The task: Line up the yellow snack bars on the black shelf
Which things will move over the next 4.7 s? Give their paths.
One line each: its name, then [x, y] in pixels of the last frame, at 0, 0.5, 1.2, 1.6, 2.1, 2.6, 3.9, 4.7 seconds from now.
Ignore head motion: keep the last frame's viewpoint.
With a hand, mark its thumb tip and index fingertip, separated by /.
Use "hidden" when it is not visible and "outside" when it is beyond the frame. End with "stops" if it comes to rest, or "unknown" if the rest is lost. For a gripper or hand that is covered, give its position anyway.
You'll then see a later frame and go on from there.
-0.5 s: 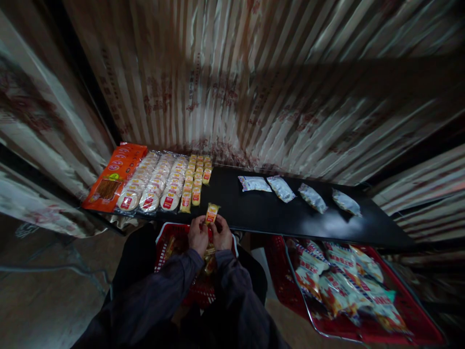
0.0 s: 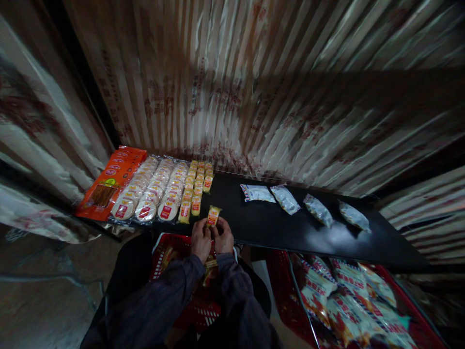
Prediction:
yellow snack bar: [213, 217] [213, 207] [209, 197] [208, 192] stops
left hand: [205, 229]/[209, 220] [207, 221]/[212, 215] [212, 212]/[214, 205] [212, 206]/[213, 200] stops
right hand: [213, 225]/[216, 218] [213, 215]/[216, 208] [210, 204]/[213, 197] [209, 199]/[212, 192] [211, 198]/[212, 192] [218, 190]/[216, 189] unknown

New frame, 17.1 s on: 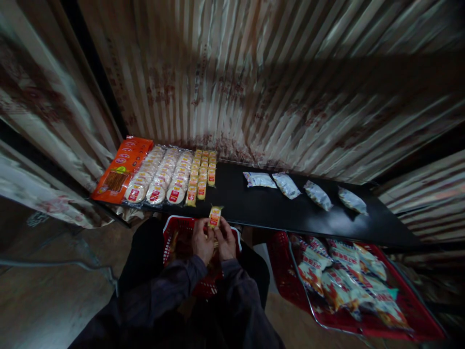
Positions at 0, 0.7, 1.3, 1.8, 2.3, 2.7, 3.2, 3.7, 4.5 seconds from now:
yellow snack bar: [214, 218] [219, 202] [217, 195] [215, 188] [213, 185] stops
left hand: [209, 228]/[211, 222] [212, 216]/[215, 206] [213, 208]/[215, 198] [216, 203]/[217, 196] stops
right hand: [215, 226]/[218, 216] [219, 209]/[221, 204] [218, 201]/[222, 193] [218, 196]/[221, 188] [216, 193]/[217, 187] stops

